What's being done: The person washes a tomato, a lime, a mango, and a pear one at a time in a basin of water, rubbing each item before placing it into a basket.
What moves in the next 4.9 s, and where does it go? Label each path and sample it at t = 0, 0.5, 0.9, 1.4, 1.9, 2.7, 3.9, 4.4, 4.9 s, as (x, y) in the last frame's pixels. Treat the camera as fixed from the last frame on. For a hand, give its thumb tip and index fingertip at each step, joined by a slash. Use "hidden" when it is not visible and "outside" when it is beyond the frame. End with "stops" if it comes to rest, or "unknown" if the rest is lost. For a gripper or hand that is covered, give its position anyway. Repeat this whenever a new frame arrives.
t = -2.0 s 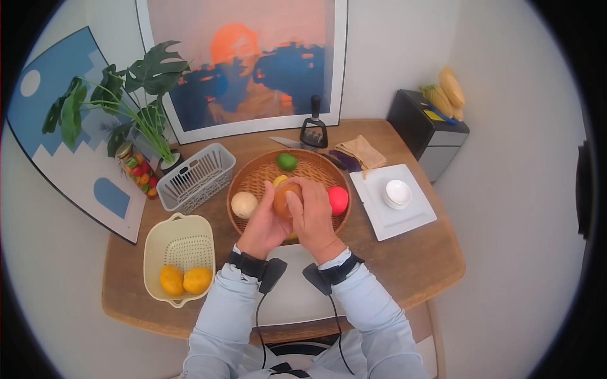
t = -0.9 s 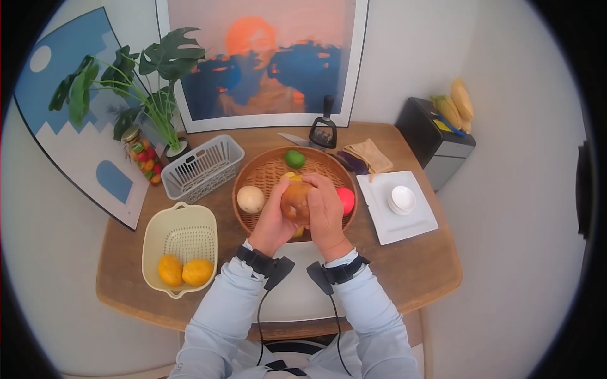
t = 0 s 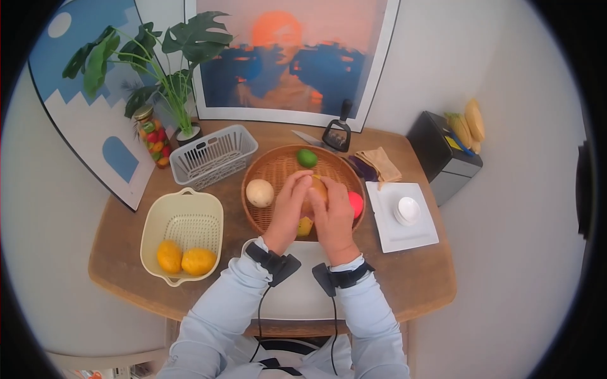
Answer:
left hand: (304, 179)/(314, 176) (304, 181)/(314, 177) (300, 181)/(310, 178) (299, 180)/(309, 180) (305, 179)/(321, 185) (306, 182)/(320, 187) (312, 181)/(321, 190) stops
right hand: (309, 192)/(322, 180) (314, 190)/(316, 178) (310, 192)/(313, 184) (304, 196)/(312, 183) (307, 194)/(317, 182) (326, 185)/(322, 189) (339, 184)/(324, 192) (337, 186)/(324, 192) (346, 181)/(329, 193)

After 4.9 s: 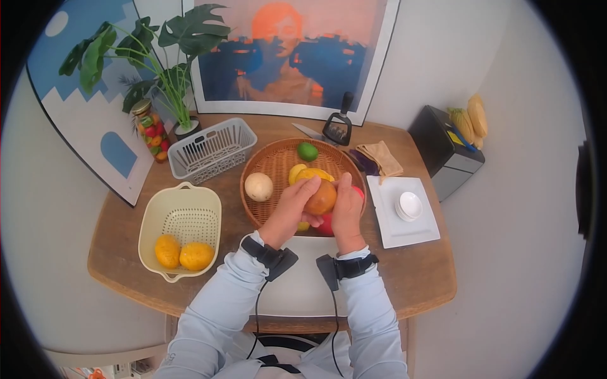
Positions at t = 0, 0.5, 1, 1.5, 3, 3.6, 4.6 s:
left hand: (312, 177)/(325, 186) (308, 172)/(318, 179) (311, 176)/(322, 182) (309, 176)/(322, 182) (312, 178)/(322, 184) (311, 177)/(319, 184) (308, 177)/(317, 177)
right hand: (347, 175)/(329, 187) (321, 184)/(322, 178) (330, 179)/(322, 186) (325, 181)/(322, 182) (324, 180)/(321, 183) (322, 182)/(325, 174) (323, 180)/(323, 175)

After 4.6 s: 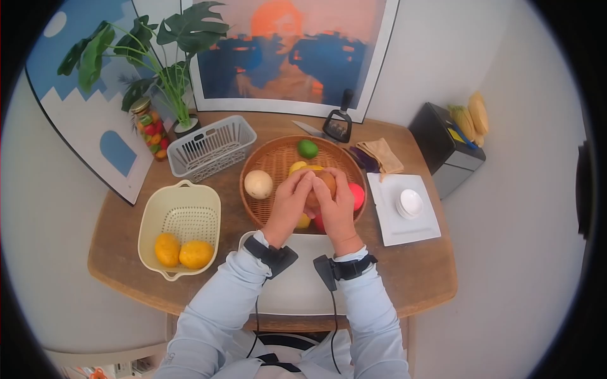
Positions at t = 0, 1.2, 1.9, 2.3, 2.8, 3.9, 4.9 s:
brown pear: (320, 189) (313, 186) (309, 187) (313, 192) (304, 191) (313, 185) (313, 187)
left hand: (307, 174)/(316, 174) (296, 170)/(309, 167) (311, 175)/(311, 170) (301, 171)/(308, 174) (310, 175)/(307, 174) (297, 167)/(310, 173) (298, 166)/(317, 174)
right hand: (323, 178)/(323, 172) (306, 186)/(319, 172) (324, 177)/(326, 177) (311, 183)/(319, 179) (312, 182)/(318, 181) (306, 187)/(321, 172) (307, 188)/(322, 174)

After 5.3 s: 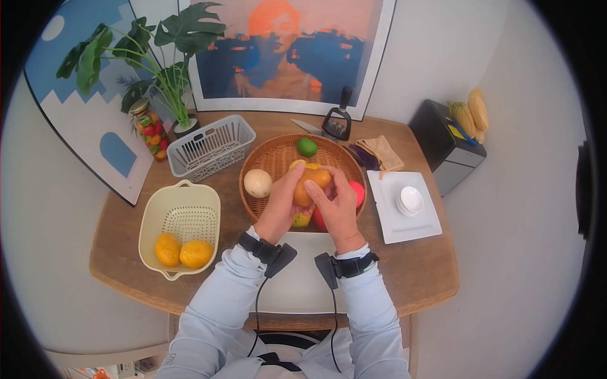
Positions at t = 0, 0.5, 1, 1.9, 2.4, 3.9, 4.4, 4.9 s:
brown pear: (311, 186) (310, 188) (311, 187) (311, 187) (312, 188) (322, 180) (319, 190) (315, 188)
left hand: (297, 165)/(316, 174) (296, 163)/(315, 178) (296, 163)/(316, 176) (300, 166)/(315, 175) (294, 168)/(308, 172) (305, 172)/(315, 167) (315, 175)/(324, 179) (306, 171)/(318, 173)
right hand: (307, 185)/(320, 171) (307, 186)/(319, 174) (307, 184)/(318, 175) (313, 181)/(321, 183) (311, 181)/(323, 171) (322, 175)/(330, 167) (333, 172)/(323, 179) (314, 179)/(319, 176)

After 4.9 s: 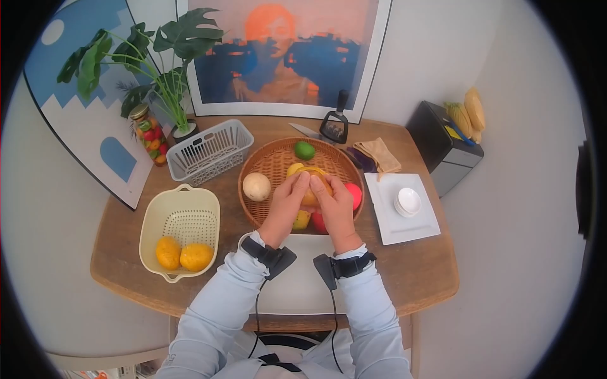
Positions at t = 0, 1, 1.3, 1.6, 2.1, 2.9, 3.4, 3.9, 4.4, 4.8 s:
brown pear: (313, 190) (306, 190) (305, 188) (304, 190) (312, 190) (309, 189) (301, 191) (303, 194) (302, 216) (306, 194)
left hand: (303, 174)/(315, 175) (314, 181)/(310, 172) (313, 180)/(310, 169) (306, 177)/(308, 170) (297, 171)/(308, 174) (295, 172)/(303, 167) (307, 177)/(305, 176) (300, 172)/(304, 172) (298, 186)/(309, 202) (296, 203)/(287, 207)
right hand: (311, 182)/(317, 178) (314, 182)/(316, 188) (315, 181)/(315, 186) (312, 182)/(316, 183) (299, 194)/(318, 177) (300, 193)/(317, 177) (321, 178)/(318, 183) (311, 180)/(313, 192) (291, 227)/(301, 201) (302, 200)/(318, 183)

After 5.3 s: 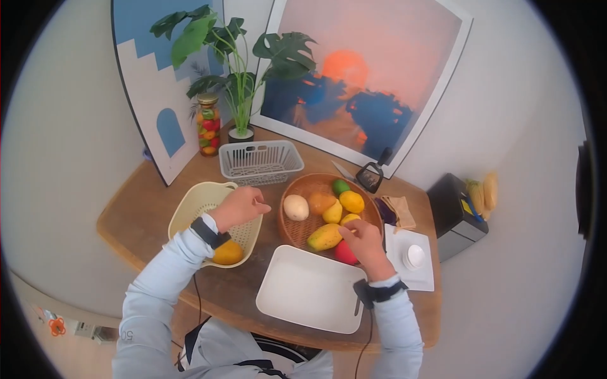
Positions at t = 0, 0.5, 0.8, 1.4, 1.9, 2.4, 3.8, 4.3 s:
yellow mango: (226, 252) (226, 252) (251, 220) (315, 286) (307, 294) (312, 292) (321, 291) (322, 295)
left hand: (269, 210)/(260, 204) (228, 260)/(235, 249) (261, 228)/(260, 210) (310, 297)/(316, 282) (305, 303)/(303, 289) (320, 302)/(317, 291) (319, 300)/(323, 286) (323, 309)/(318, 295)
right hand: (341, 231)/(346, 228) (341, 267)/(344, 264) (347, 273)/(350, 270) (341, 298)/(345, 287) (312, 307)/(313, 289) (318, 303)/(321, 283) (321, 304)/(329, 280) (320, 305)/(326, 284)

